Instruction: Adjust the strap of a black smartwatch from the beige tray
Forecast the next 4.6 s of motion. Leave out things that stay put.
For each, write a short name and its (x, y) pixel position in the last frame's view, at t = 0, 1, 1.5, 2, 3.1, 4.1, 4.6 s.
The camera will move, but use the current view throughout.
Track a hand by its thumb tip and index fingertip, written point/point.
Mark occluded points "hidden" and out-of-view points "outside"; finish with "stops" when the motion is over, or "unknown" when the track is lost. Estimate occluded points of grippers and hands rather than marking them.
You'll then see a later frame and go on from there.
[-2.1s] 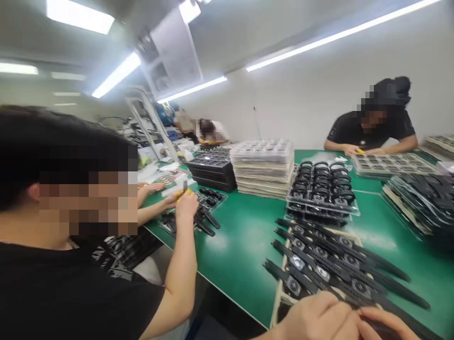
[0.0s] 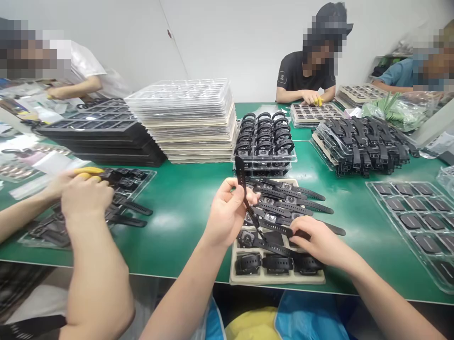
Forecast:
black smartwatch: (254, 217) (264, 251) (282, 244) (265, 240) (281, 301) (264, 269) (256, 254)
left hand: (248, 187)/(243, 192) (215, 250)/(225, 264) (295, 263)/(292, 229) (264, 245)/(265, 233) (297, 324)/(289, 290) (71, 210)/(117, 192) (243, 243)/(259, 230)
right hand: (293, 237)/(295, 240) (281, 237)/(263, 237) (281, 248)/(267, 235) (287, 269)/(274, 255) (282, 294)/(300, 311) unknown

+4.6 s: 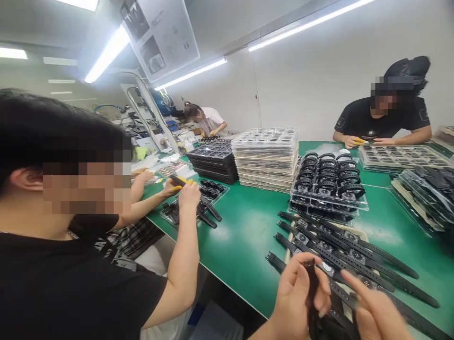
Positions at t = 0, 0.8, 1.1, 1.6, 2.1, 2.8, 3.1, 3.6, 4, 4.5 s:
black smartwatch: (312, 293) (345, 313) (347, 313) (349, 322) (347, 322) (344, 321) (346, 322) (339, 314) (335, 299) (331, 300)
left hand: (304, 269)/(320, 266) (335, 302)/(349, 297) (342, 311)/(350, 295) (343, 322)/(350, 302) (336, 312)/(353, 311) (339, 318)/(345, 304) (347, 325)/(353, 313) (343, 314)/(344, 305) (325, 300)/(329, 282) (332, 302)/(331, 285)

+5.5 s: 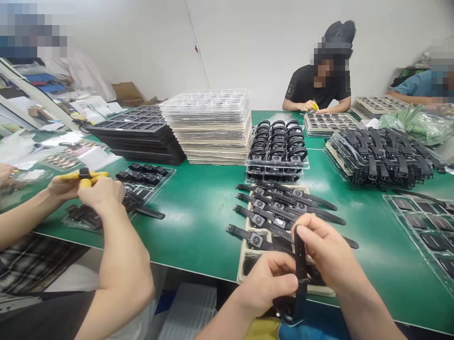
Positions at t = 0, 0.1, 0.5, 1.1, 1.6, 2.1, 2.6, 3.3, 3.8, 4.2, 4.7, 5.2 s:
black smartwatch: (297, 291) (299, 283) (295, 280) (291, 276) (290, 277) (292, 258) (299, 257) (297, 253) (281, 259) (287, 258) (299, 260) (297, 261)
left hand: (299, 280)/(303, 282) (297, 276)/(304, 287) (290, 260)/(297, 278) (286, 261)/(297, 277) (289, 267)/(300, 271) (292, 263)/(296, 247) (290, 272)/(298, 266) (286, 267)/(294, 257) (281, 257)/(284, 252) (276, 251)/(274, 233) (295, 277)/(287, 237) (302, 274)/(300, 253)
right hand: (293, 226)/(296, 240) (293, 213)/(294, 225) (292, 216)/(293, 219) (286, 213)/(289, 216) (281, 213)/(284, 216) (297, 252)/(292, 249) (302, 248)/(294, 249) (300, 242)/(291, 245) (290, 269)/(276, 250) (291, 270)/(285, 236) (303, 258)/(302, 261) (295, 256)/(292, 261)

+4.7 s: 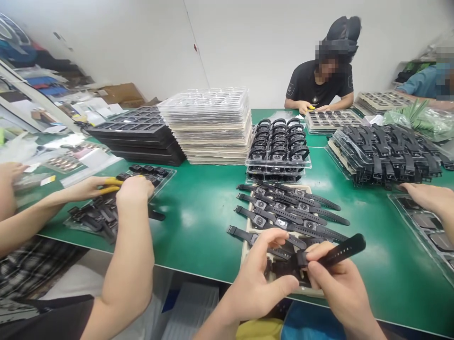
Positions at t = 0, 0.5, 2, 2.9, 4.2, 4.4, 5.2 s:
black smartwatch: (302, 264) (299, 265) (303, 265) (297, 264) (291, 262) (297, 263) (298, 263)
left hand: (298, 283)/(289, 240) (304, 279)/(303, 256) (303, 283)/(303, 265) (300, 278)/(291, 250) (291, 266)/(290, 252) (305, 276)/(294, 253) (303, 274)/(297, 254)
right hand: (305, 262)/(304, 265) (297, 260)/(295, 265) (319, 277)/(306, 255) (309, 261)/(304, 260) (301, 265)/(288, 255) (310, 262)/(299, 244) (310, 258)/(301, 250)

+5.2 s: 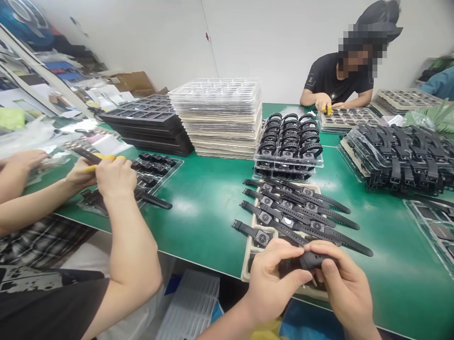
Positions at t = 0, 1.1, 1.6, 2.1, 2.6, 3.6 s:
black smartwatch: (306, 263) (300, 262) (299, 258) (320, 260) (331, 273) (324, 234)
left hand: (312, 276)/(305, 254) (303, 272)/(300, 255) (292, 261)/(301, 252) (296, 265)/(305, 264) (307, 272)/(316, 273) (285, 248)/(279, 255)
right hand: (319, 260)/(309, 251) (306, 262)/(300, 259) (306, 247)/(288, 244) (304, 262)/(305, 251) (313, 271)/(317, 258) (322, 230)/(323, 229)

